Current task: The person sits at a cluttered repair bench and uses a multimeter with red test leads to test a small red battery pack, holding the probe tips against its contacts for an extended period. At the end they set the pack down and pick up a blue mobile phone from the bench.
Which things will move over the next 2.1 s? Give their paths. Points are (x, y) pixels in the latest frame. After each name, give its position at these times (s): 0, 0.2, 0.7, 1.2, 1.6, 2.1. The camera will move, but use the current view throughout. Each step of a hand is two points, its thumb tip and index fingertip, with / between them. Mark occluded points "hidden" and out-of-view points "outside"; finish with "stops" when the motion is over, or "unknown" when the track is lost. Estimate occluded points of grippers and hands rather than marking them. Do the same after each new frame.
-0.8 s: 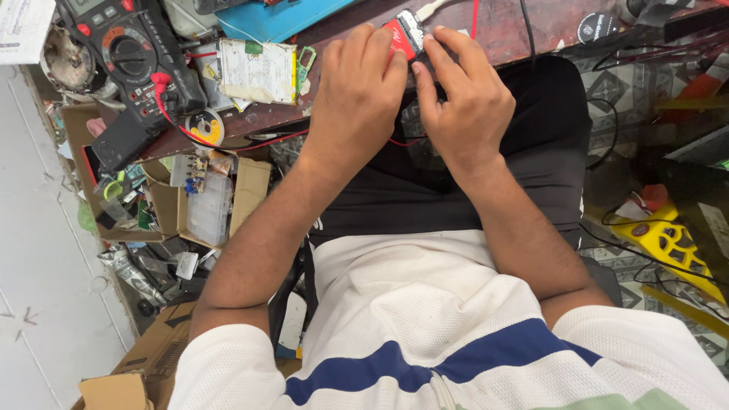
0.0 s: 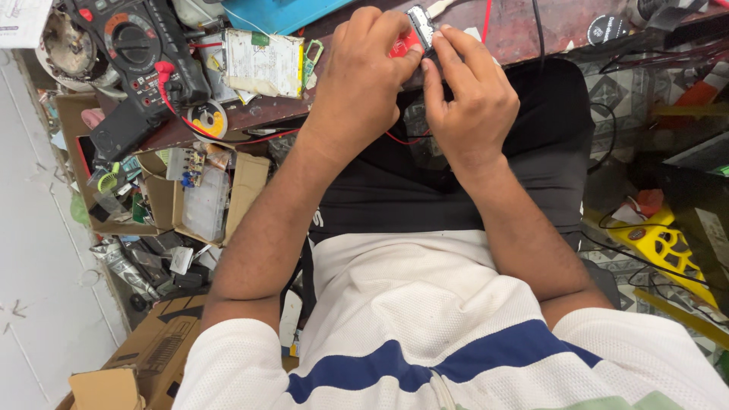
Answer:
black phone with red battery: (404, 42) (404, 42) (391, 50) (389, 49) stops
left hand: (403, 74)/(415, 52) (404, 72)/(417, 53) (373, 104)/(378, 46) (365, 66)/(369, 33) (385, 61)/(369, 23) (382, 113)/(368, 38)

